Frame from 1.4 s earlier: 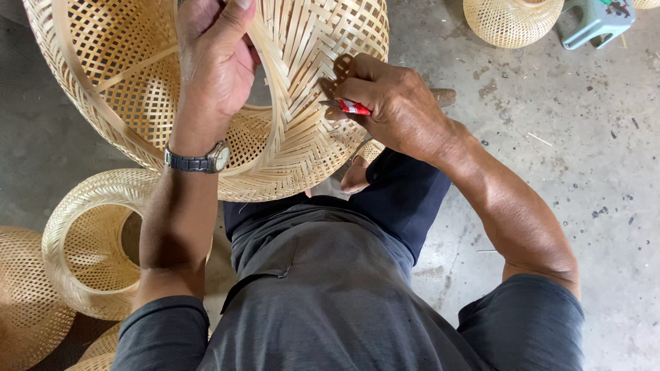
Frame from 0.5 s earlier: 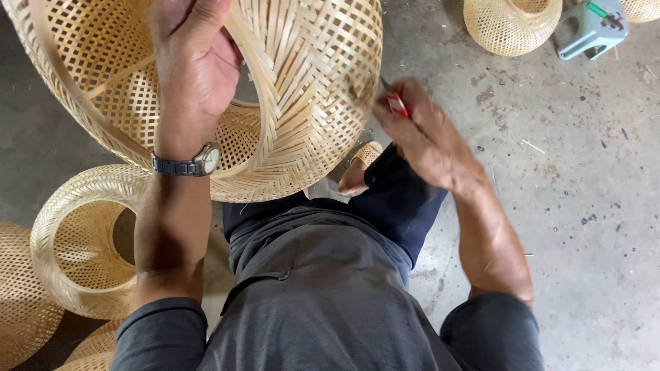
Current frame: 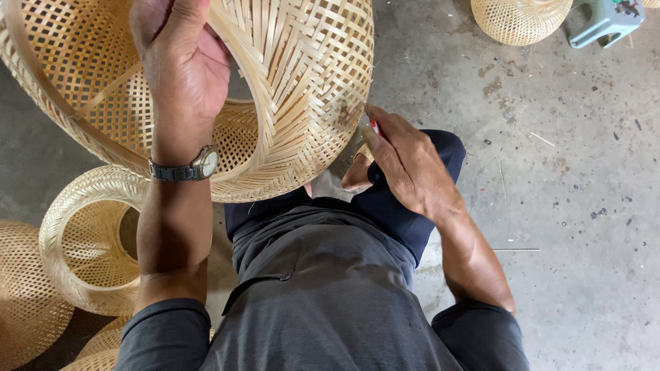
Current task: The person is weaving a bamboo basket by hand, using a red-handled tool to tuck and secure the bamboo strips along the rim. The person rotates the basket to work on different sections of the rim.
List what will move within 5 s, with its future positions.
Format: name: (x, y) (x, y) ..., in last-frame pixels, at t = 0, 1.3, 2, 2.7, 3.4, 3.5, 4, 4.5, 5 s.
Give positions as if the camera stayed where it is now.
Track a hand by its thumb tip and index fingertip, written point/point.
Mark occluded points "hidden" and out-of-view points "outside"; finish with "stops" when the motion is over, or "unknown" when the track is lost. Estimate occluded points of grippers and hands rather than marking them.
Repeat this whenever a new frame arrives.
large woven bamboo basket: (196, 74) (182, 70) (174, 72) (164, 73) (164, 72) (165, 73) (170, 69) (170, 68) (183, 70)
red-wrapped knife with long handle: (373, 127) (337, 124) (337, 124) (337, 120) (336, 115) (336, 116) (333, 117) hidden hidden
left hand: outside outside (208, 16)/outside (172, 4)/outside (166, 12)/outside (165, 12)/outside (167, 6)/outside (177, 4)/outside (218, 21)/outside
right hand: (367, 130)/(367, 105) (320, 137)/(346, 85) (329, 127)/(350, 91) (348, 149)/(362, 115) (326, 123)/(354, 75) (326, 124)/(355, 76) (321, 126)/(343, 80) (328, 128)/(338, 95) (343, 140)/(355, 111)

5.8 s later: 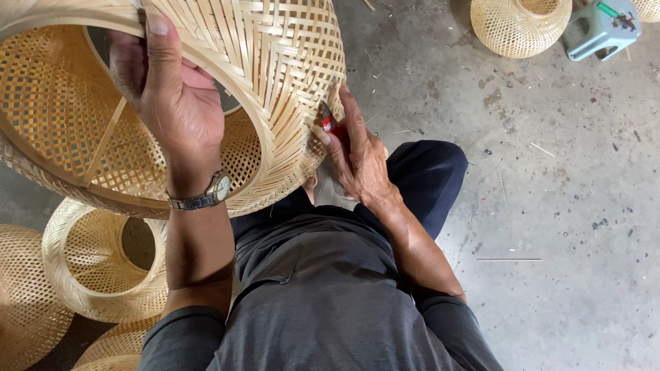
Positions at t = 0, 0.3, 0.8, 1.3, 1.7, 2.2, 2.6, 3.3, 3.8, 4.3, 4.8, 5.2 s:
large woven bamboo basket: (165, 91) (164, 92) (167, 91) (164, 91) (163, 95) (163, 95) (170, 93) (182, 99) (179, 101) (185, 98) (178, 102) (185, 100)
red-wrapped knife with long handle: (328, 125) (329, 125) (363, 167) (385, 196) (378, 196) (367, 119) (379, 126) (359, 131) (385, 133) (358, 138) (358, 144) (397, 137)
left hand: (154, 35)/outside (156, 33)/outside (166, 32)/outside (146, 34)/outside (159, 37)/(154, 6) (186, 43)/(185, 11) (207, 52)/(205, 20) (221, 76)/(225, 50) (212, 71)/(216, 45) (222, 75)/(232, 52) (239, 82)/(245, 66) (265, 97)/(255, 68)
right hand: (322, 135)/(349, 87) (323, 136)/(350, 86) (322, 131)/(330, 97) (376, 144)/(381, 120) (369, 134)/(364, 123) (360, 126)/(368, 98) (354, 125)/(366, 98) (334, 122)/(339, 109) (365, 120)/(367, 110) (340, 131)/(348, 111) (350, 134)/(352, 110) (368, 122)/(378, 111)

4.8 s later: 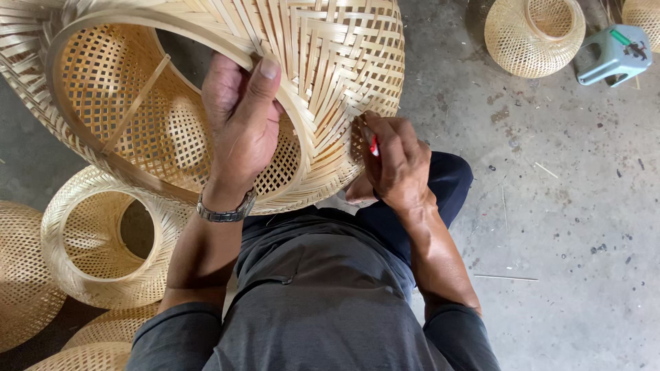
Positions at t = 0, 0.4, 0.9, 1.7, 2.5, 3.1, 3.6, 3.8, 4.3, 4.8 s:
large woven bamboo basket: (201, 88) (207, 87) (221, 89) (226, 91) (228, 92) (216, 98) (221, 95) (225, 94) (226, 101) (229, 103)
red-wrapped knife with long handle: (373, 146) (413, 143) (417, 142) (386, 171) (381, 168) (389, 172) (408, 169) (408, 159) (382, 143) (377, 142)
left hand: (267, 73)/(274, 58) (289, 91)/(283, 61) (295, 87)/(274, 30) (302, 98)/(267, 48) (312, 100)/(275, 49) (310, 116)/(297, 80) (330, 120)/(320, 92) (337, 122)/(329, 97) (345, 129)/(334, 99) (348, 131)/(334, 99)
right hand: (366, 135)/(372, 112) (386, 126)/(397, 115) (390, 127)/(401, 110) (360, 153)/(368, 136) (359, 147)/(365, 137) (362, 152)/(371, 144) (383, 157)/(390, 145) (401, 161)/(411, 117) (375, 157)/(389, 116) (382, 158)/(383, 122)

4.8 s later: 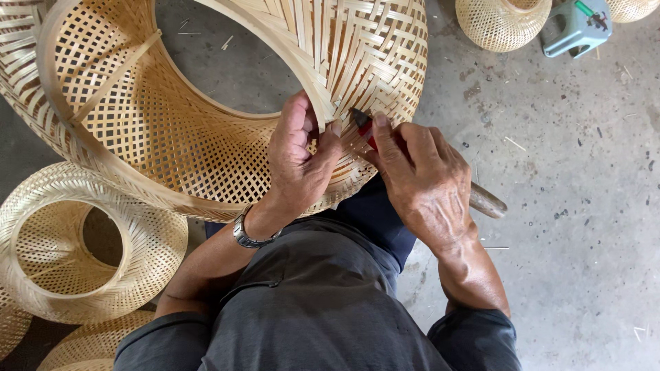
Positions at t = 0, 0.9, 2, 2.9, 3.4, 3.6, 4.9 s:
red-wrapped knife with long handle: (370, 134) (364, 133) (371, 131) (373, 130) (382, 113) (381, 114) (363, 118)
left hand: (339, 123)/(325, 89) (336, 122)/(329, 87) (337, 122)/(328, 98) (342, 120)/(337, 99) (347, 124)/(340, 102) (350, 126)/(341, 103) (348, 112)/(342, 81)
right hand: (374, 151)/(378, 114) (367, 158)/(371, 117) (366, 151)/(377, 110) (365, 146)/(378, 110) (377, 136)/(393, 96) (378, 140)/(390, 99) (369, 138)/(371, 103)

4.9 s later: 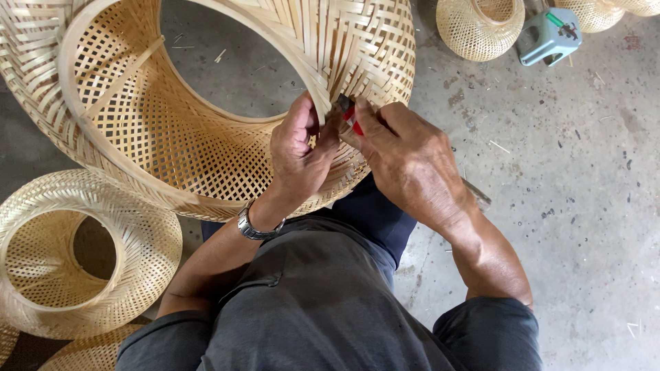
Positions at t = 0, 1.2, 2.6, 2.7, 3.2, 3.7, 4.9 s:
large woven bamboo basket: (204, 91) (196, 86) (196, 87) (198, 85) (194, 81) (196, 73) (205, 73)
red-wrapped knife with long handle: (353, 120) (337, 111) (343, 124) (345, 124) (343, 124) (354, 100) (351, 107)
left hand: (339, 116)/(331, 86) (313, 111)/(315, 79) (314, 113)/(320, 83) (320, 113)/(324, 89) (317, 113)/(314, 94) (305, 106)/(306, 92) (313, 110)/(314, 95)
right hand: (359, 138)/(360, 105) (350, 142)/(354, 94) (345, 141)/(348, 105) (348, 142)/(351, 108) (352, 144)/(350, 110) (351, 119)/(365, 80) (354, 120)/(349, 86)

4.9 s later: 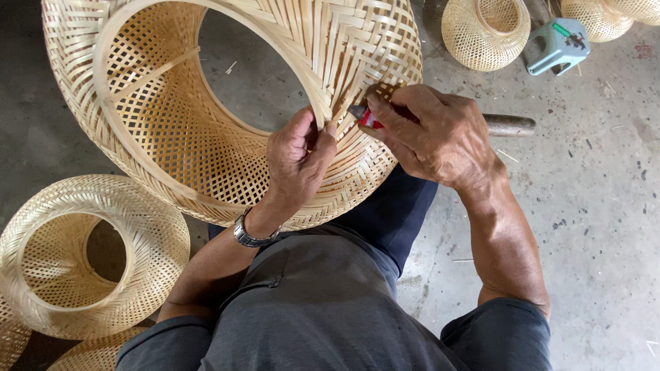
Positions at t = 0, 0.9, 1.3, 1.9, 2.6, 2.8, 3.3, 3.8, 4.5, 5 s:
large woven bamboo basket: (232, 91) (277, 106) (279, 109) (278, 114) (269, 115) stops
red-wrapped knife with long handle: (371, 121) (429, 177) (418, 197) (412, 203) (400, 170) (401, 168) (406, 159) (393, 164) (415, 176) (384, 186)
left hand: (333, 124)/(335, 110) (355, 143)/(364, 128) (355, 156)/(351, 158) (346, 159)/(343, 154) (343, 164)/(342, 157) (344, 165)/(341, 158) (345, 168)/(342, 159) (345, 172)/(340, 163) (350, 167)/(343, 164) (350, 168)/(343, 160)
right hand: (374, 134)/(370, 101) (393, 177)/(426, 137) (388, 193)/(418, 162) (400, 206)/(417, 177) (390, 184)/(410, 159) (388, 181)/(406, 157) (404, 168)/(407, 160) (394, 173)/(402, 168) (404, 183)/(402, 168) (377, 198)/(391, 173)

